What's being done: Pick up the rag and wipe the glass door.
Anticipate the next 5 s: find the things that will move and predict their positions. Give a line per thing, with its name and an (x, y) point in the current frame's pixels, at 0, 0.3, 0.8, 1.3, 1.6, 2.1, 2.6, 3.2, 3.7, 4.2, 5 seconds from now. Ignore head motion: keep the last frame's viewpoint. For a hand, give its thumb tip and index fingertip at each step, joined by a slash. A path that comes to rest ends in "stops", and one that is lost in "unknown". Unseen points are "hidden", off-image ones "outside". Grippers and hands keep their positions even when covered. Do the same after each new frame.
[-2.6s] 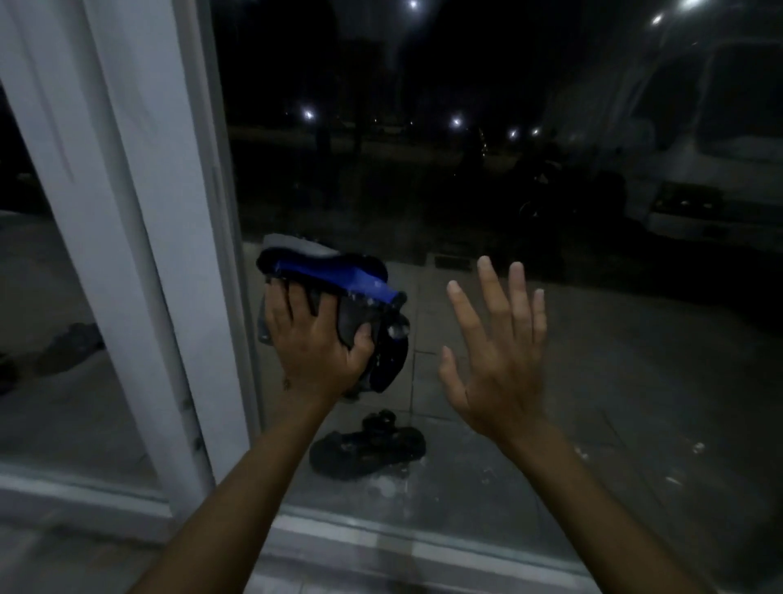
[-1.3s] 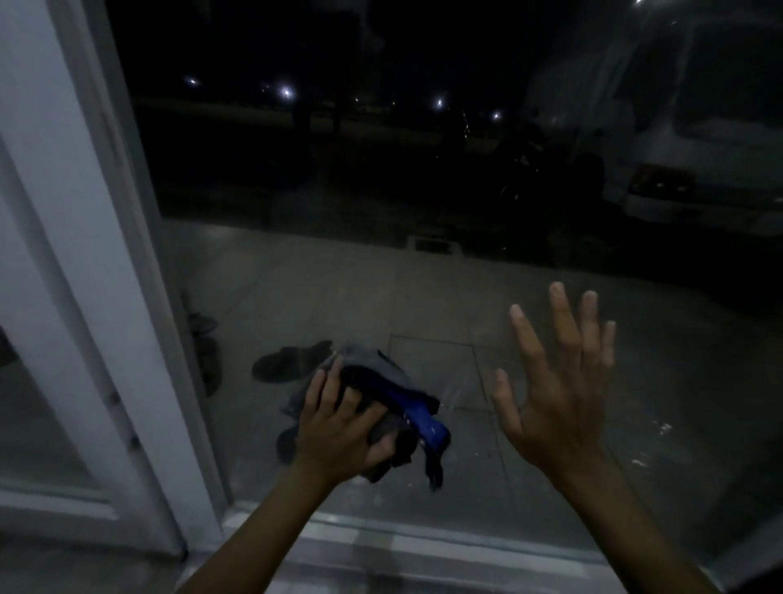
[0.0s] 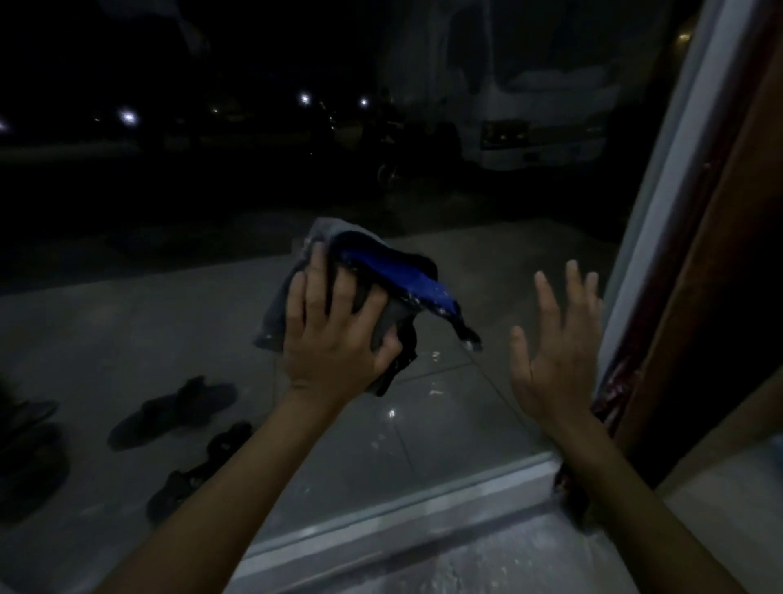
gray, black and blue rag: (355, 300) (420, 409) (454, 325) (458, 381) (471, 394) (452, 405) (405, 424) (409, 435) (387, 428) (351, 428) (266, 463)
left hand: (386, 310)/(373, 268) (426, 420)/(450, 383) (465, 342)/(490, 293) (464, 397)/(487, 355) (458, 418)/(478, 373) (308, 355)/(341, 306) (310, 355)/(339, 307) (313, 355)/(342, 307) (275, 370)/(299, 322) (191, 425)/(186, 378) (105, 495)/(58, 452)
right hand: (516, 320)/(545, 270) (504, 372)/(525, 324) (539, 362)/(566, 311) (535, 417)/(562, 371) (483, 436)/(493, 397) (441, 384)/(483, 374) (380, 410)/(415, 375) (393, 412)/(433, 384) (365, 408)/(400, 371) (322, 411)/(348, 368) (207, 481)/(196, 451)

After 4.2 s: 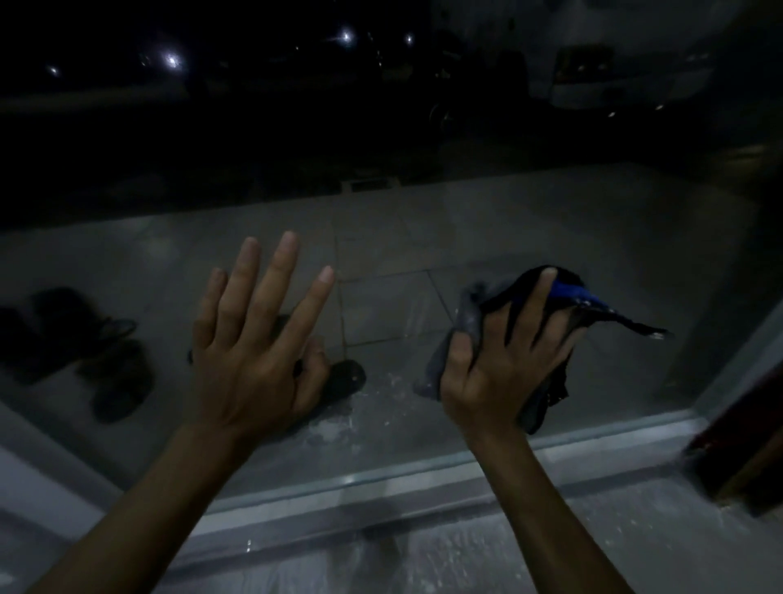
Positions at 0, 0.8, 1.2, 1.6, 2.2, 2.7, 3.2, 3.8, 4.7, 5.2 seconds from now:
gray, black and blue rag: (511, 343) (387, 380) (355, 359) (332, 360) (252, 391) (194, 366) (162, 391) (210, 440) (171, 323) (278, 216)
left hand: (314, 324)/(321, 256) (217, 397)/(172, 338) (203, 436)/(154, 385) (176, 473)/(112, 426) (149, 482)/(69, 440) (84, 511)/outside (81, 486)/outside (66, 521)/outside (109, 462)/outside (189, 371)/(73, 303)
right hand: (472, 320)/(506, 268) (319, 394)/(308, 361) (280, 359)/(278, 317) (272, 372)/(247, 336) (190, 410)/(158, 373) (143, 369)/(93, 344) (140, 418)/(86, 393) (196, 452)/(166, 439) (144, 333)/(80, 279) (248, 225)/(241, 144)

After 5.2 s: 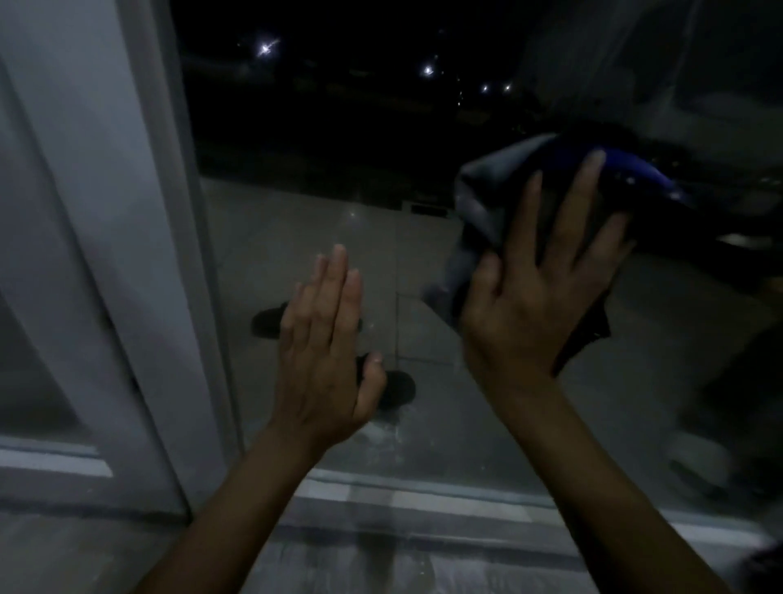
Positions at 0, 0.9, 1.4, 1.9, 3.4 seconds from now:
gray, black and blue rag: (538, 239) (532, 401) (549, 401) (627, 392) outside
left hand: (378, 343)/(352, 260) (387, 368)/(369, 310) (409, 373)/(389, 314) (455, 359)/(443, 295) (665, 335)/(678, 248)
right hand: (501, 238)/(536, 174) (491, 398)/(493, 372) (509, 401)/(515, 368) (585, 388)/(616, 343) outside

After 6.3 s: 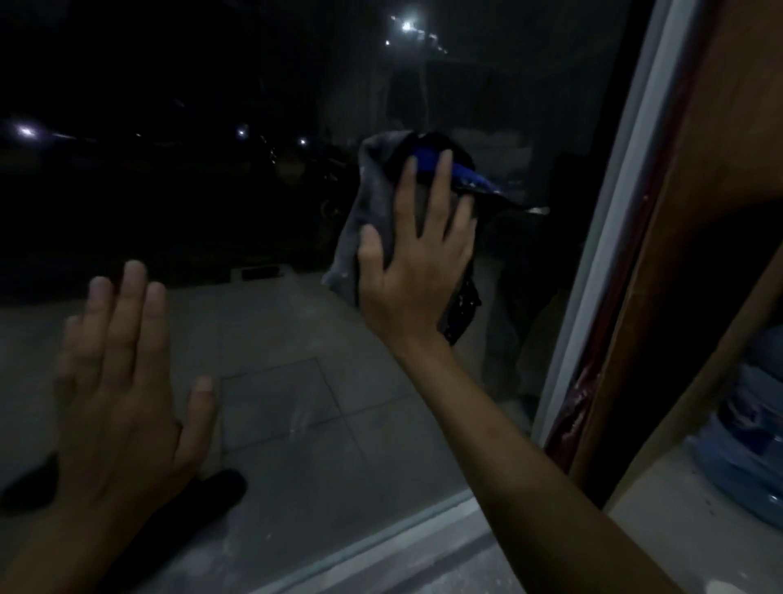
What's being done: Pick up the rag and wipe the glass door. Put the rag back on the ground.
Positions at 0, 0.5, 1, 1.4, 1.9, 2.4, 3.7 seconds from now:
gray, black and blue rag: (410, 227) (357, 387) (284, 476) (292, 510) (346, 546) (389, 590) outside
left hand: (221, 379)/(149, 300) (170, 525)/(160, 428) (188, 531)/(186, 462) (275, 519)/(269, 483) (319, 497)/(326, 493) (319, 529)/(341, 543) outside
right hand: (372, 216)/(412, 162) (327, 388)/(331, 349) (246, 485)/(231, 444) (260, 502)/(250, 464) (371, 509)/(399, 474) (415, 549)/(415, 558) outside

